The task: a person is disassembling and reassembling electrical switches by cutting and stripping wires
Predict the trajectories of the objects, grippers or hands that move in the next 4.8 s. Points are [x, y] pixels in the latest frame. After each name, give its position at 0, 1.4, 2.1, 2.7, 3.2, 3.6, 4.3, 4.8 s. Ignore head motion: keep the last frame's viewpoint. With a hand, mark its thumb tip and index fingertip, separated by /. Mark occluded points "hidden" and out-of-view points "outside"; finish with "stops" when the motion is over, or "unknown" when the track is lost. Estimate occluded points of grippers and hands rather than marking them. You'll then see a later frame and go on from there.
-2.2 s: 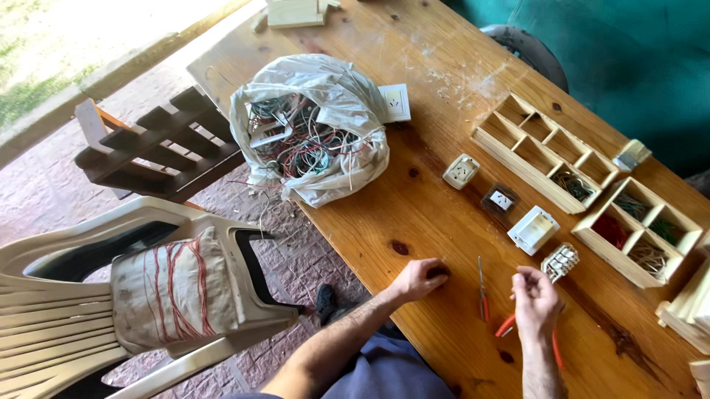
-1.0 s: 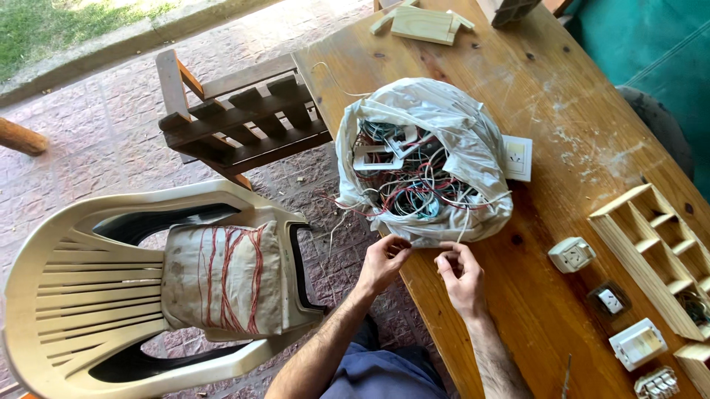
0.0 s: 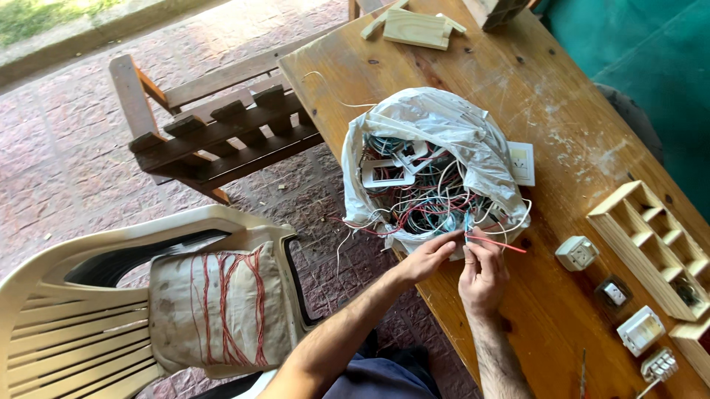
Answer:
red-handled cutting shears: outside outside outside outside [593, 362] [532, 313] [487, 273] [471, 267]
short blue wire: [466, 236] [460, 276] [463, 291] [461, 277] [466, 271] [435, 278] [439, 256] [438, 248]
left hand: [456, 243]/[466, 230] [462, 252]/[463, 253] [477, 247]/[486, 254] [461, 244]/[465, 246] [466, 253]/[467, 244] [450, 245]/[453, 245] [443, 247]/[446, 245] [442, 241]/[445, 245]
right hand: [466, 244]/[467, 244] [471, 319]/[470, 308] outside outside [564, 364]/[578, 355] [503, 309]/[502, 294] [465, 272]/[473, 285] [460, 282]/[467, 269]

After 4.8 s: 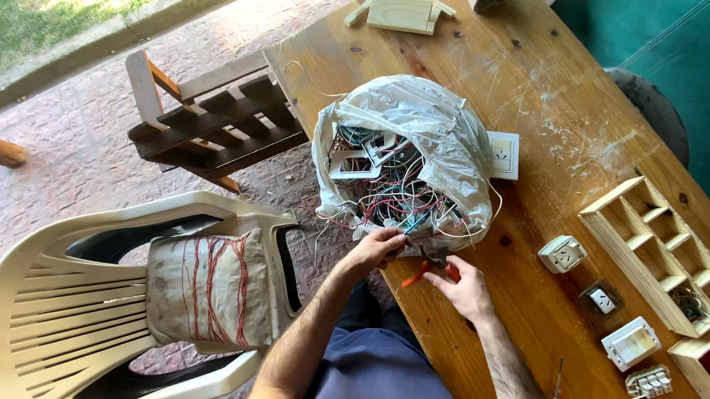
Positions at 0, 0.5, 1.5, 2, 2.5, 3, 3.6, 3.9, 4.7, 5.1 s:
red-handled cutting shears: [434, 265] [415, 262] [402, 266] [414, 263] [409, 260] [405, 254] [412, 253] stops
short blue wire: [401, 244] [389, 257] [398, 235] [398, 237] [398, 241] [397, 236] [401, 236] [399, 236] [401, 239] [401, 242]
right hand: [423, 280]/[435, 267] [417, 269]/[421, 276] [401, 266]/[399, 263] [409, 261]/[413, 267] [406, 256]/[410, 257] [400, 253]/[401, 249] [408, 253]/[408, 249] [397, 252]/[395, 246] [408, 255]/[411, 245] [410, 254]/[417, 247]

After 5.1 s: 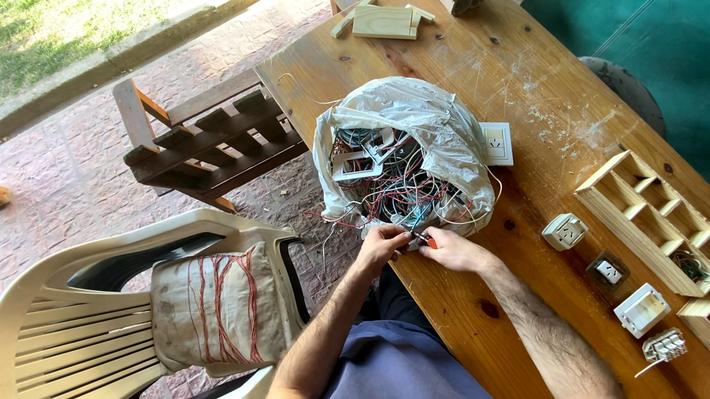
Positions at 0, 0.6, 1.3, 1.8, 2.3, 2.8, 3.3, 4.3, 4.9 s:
red-handled cutting shears: [426, 241] [426, 239] [424, 237] [424, 236] [448, 248] [499, 311] [512, 338] [517, 351] [517, 351]
white switch module with wire stub: [663, 346] [663, 346] [663, 346] [663, 346] [663, 346] [663, 346] [663, 346] [654, 348] [644, 359]
short blue wire: [406, 238] [408, 237] [406, 232] [406, 230] [413, 233] [490, 264] [547, 329] [565, 352] [579, 353]
left hand: [411, 234]/[411, 234] [408, 232]/[410, 232] [407, 228]/[408, 228] [406, 226]/[407, 224] [411, 235]/[415, 227] [489, 265]/[499, 262] [559, 320]/[561, 320] [587, 331]/[578, 325] [601, 331]/[593, 325]
right hand: [417, 248]/[422, 242] [414, 246]/[421, 241] [410, 246]/[413, 241] [412, 246]/[416, 241] [433, 257]/[429, 249] [497, 320]/[503, 312] [517, 344]/[542, 335] [643, 346]/[653, 353] [649, 372]/[646, 348]

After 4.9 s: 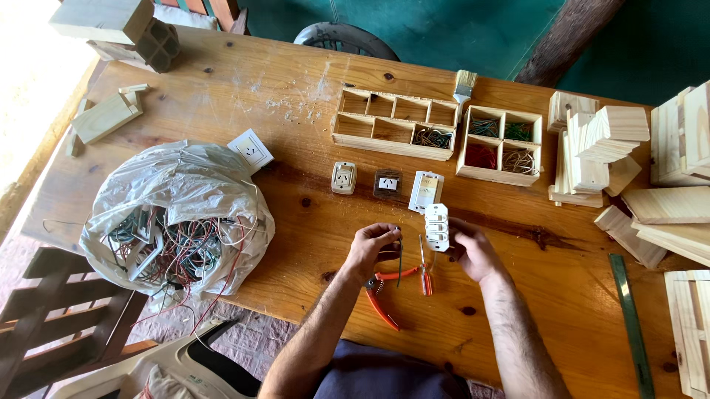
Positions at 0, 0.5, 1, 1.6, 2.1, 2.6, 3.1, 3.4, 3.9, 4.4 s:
small red-handled screwdriver: [425, 269] [425, 269] [425, 269] [425, 269] [425, 269] [425, 269] [423, 261] [432, 257] [413, 258] [400, 263]
white switch module with wire stub: [437, 227] [427, 232] [430, 239] [409, 247] [383, 235] [382, 237] [375, 235] [375, 235] [370, 243] [363, 247]
short blue wire: [399, 258] [394, 255] [360, 252] [345, 246] hidden hidden hidden hidden hidden hidden
left hand: [399, 231]/[397, 230] [393, 231]/[391, 230] [366, 230]/[368, 224] [406, 245]/[403, 224] [382, 229]/[377, 217] [379, 225]/[377, 219] [370, 222]/[376, 230] [370, 221]/[376, 231] [372, 224]/[372, 234] [372, 227]/[373, 236]
right hand: [448, 233]/[441, 216] [428, 224]/[419, 223] [430, 231]/[411, 225] [420, 242]/[400, 241] [406, 262]/[404, 262] [407, 261]/[405, 267] [419, 276]/[432, 271] [430, 276]/[439, 274] [423, 260]/[422, 262] [409, 270]/[409, 265]

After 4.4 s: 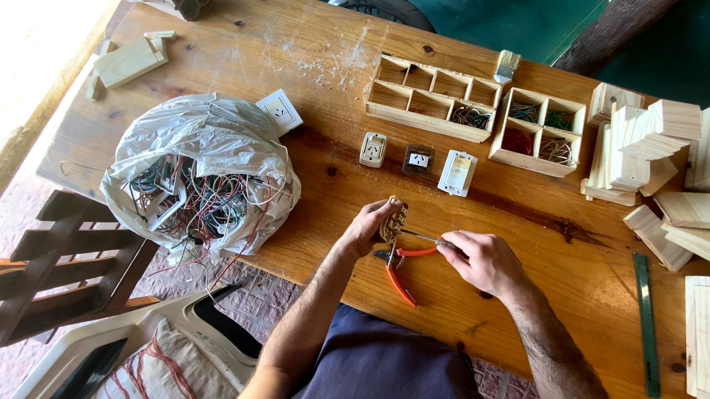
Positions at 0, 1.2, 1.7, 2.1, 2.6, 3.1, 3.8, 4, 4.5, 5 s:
small red-handled screwdriver: [433, 239] [430, 250] [424, 251] [425, 251] [424, 247] [479, 237] [484, 250] stops
white switch module with wire stub: [392, 221] [393, 228] [397, 228] [398, 227] [398, 225] [401, 222] [409, 229] [413, 231] [419, 234] [426, 231]
short blue wire: hidden [397, 204] [378, 208] [379, 208] [400, 201] [390, 208] [378, 217] [375, 220] [375, 226] [377, 216]
left hand: [405, 201]/[402, 211] [405, 206]/[406, 209] [409, 209]/[411, 211] [411, 207]/[412, 211] [409, 205]/[411, 206] [397, 205]/[404, 204] [411, 217]/[410, 212] [383, 221]/[378, 214] [373, 231]/[360, 219] [375, 222]/[369, 217]
right hand: [441, 247]/[441, 242] [429, 260]/[434, 252] [431, 249]/[432, 270] [430, 264]/[431, 253] [430, 249]/[426, 260] [476, 250]/[485, 241] [405, 240]/[410, 227] [410, 243]/[417, 226] [416, 241]/[425, 224] [424, 237]/[439, 225]

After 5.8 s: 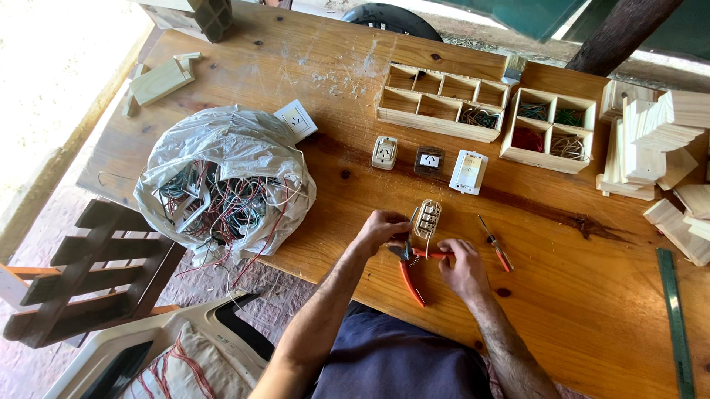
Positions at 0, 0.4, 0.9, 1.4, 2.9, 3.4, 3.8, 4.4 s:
red-handled cutting shears: [410, 262] [410, 262] [409, 260] [408, 259] [477, 265] [433, 231] [442, 226] [453, 197]
short blue wire: [412, 227] [421, 238] [418, 238] [422, 242] [416, 240] [417, 219] [418, 200] [419, 165]
left hand: [412, 226]/[408, 221] [428, 221]/[424, 218] [429, 225]/[421, 222] [435, 227]/[423, 222] [422, 222]/[427, 223] [431, 218]/[431, 223] [435, 203]/[439, 205] [419, 163]/[416, 184]
right hand: [441, 255]/[440, 243] [416, 285]/[435, 254] [402, 290]/[435, 255] [399, 293]/[435, 256] [471, 304]/[487, 286] [408, 252]/[431, 242] [419, 232]/[421, 217] [444, 192]/[428, 206]

